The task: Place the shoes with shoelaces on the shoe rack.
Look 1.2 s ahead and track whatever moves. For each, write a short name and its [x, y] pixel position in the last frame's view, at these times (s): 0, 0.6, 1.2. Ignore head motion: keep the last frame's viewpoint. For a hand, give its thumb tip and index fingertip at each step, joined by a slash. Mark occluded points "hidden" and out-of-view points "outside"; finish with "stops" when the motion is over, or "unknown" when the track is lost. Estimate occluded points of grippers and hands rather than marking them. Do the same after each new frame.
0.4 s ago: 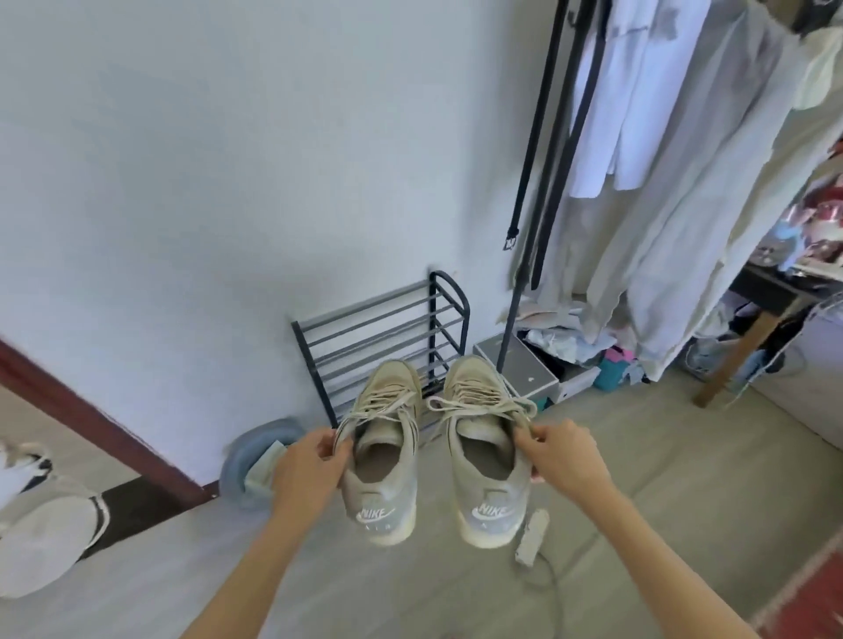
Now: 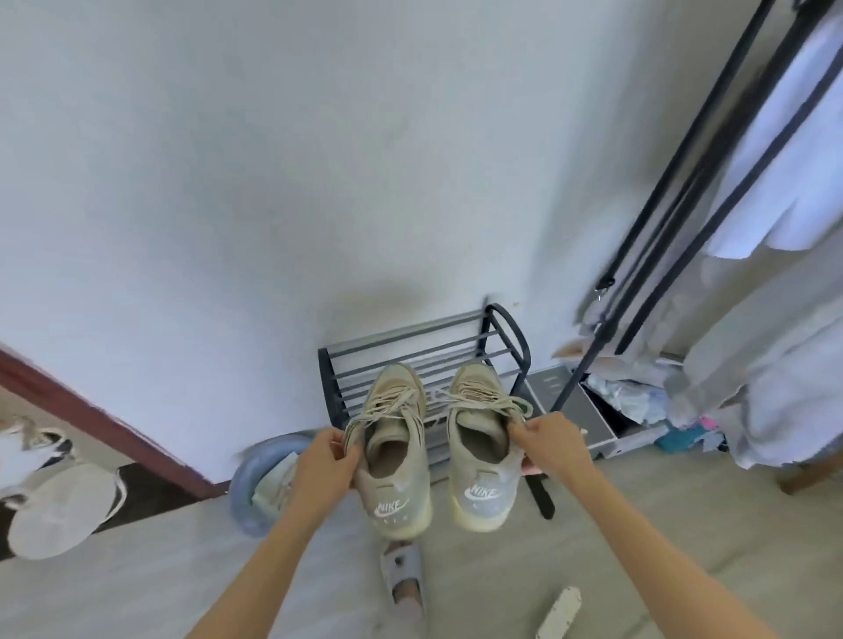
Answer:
beige Nike sneaker: [394, 447] [374, 359] [381, 368]
beige Nike sneaker: [482, 443] [421, 349] [424, 356]
left hand: [359, 439]/[353, 448] [355, 367]/[350, 370] [369, 386]/[363, 387]
right hand: [512, 425]/[526, 453] [441, 337]/[446, 351] [444, 359]/[451, 370]

